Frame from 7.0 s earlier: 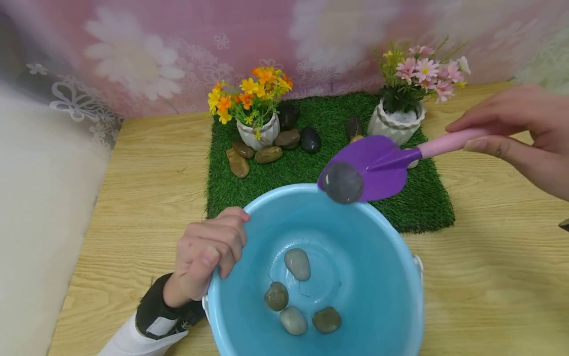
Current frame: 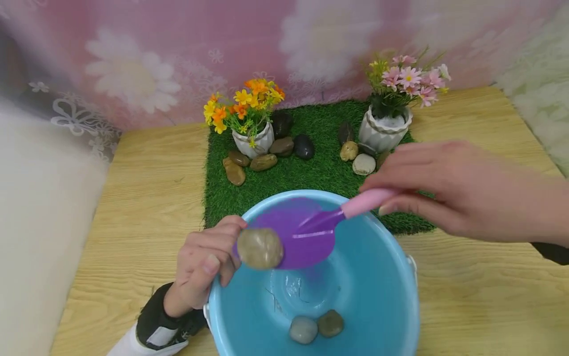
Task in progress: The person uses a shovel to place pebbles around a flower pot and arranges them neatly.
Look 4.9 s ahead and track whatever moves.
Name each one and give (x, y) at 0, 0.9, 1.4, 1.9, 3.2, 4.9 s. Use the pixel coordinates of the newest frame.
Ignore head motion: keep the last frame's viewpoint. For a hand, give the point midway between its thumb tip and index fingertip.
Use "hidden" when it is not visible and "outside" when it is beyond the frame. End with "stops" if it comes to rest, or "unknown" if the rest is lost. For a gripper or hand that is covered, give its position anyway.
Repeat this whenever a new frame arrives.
purple shovel with pink handle: hidden (369, 144) (365, 128) (314, 279) (353, 192) hidden
light gray pebble: (303, 329) (303, 329) (303, 329) (303, 329) (305, 203) (375, 160)

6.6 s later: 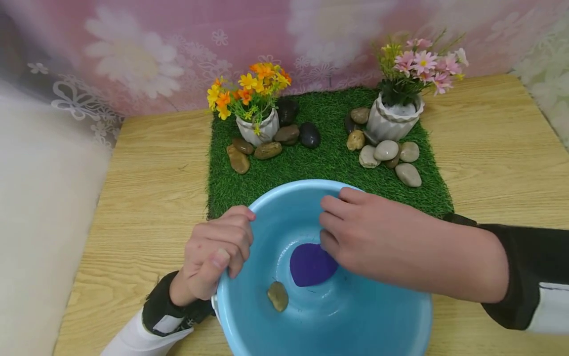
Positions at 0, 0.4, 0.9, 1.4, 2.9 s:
purple shovel with pink handle: (314, 264) (304, 269) (328, 228) (346, 196) hidden
olive-brown pebble: (278, 296) (278, 296) (286, 239) (291, 209) (372, 133)

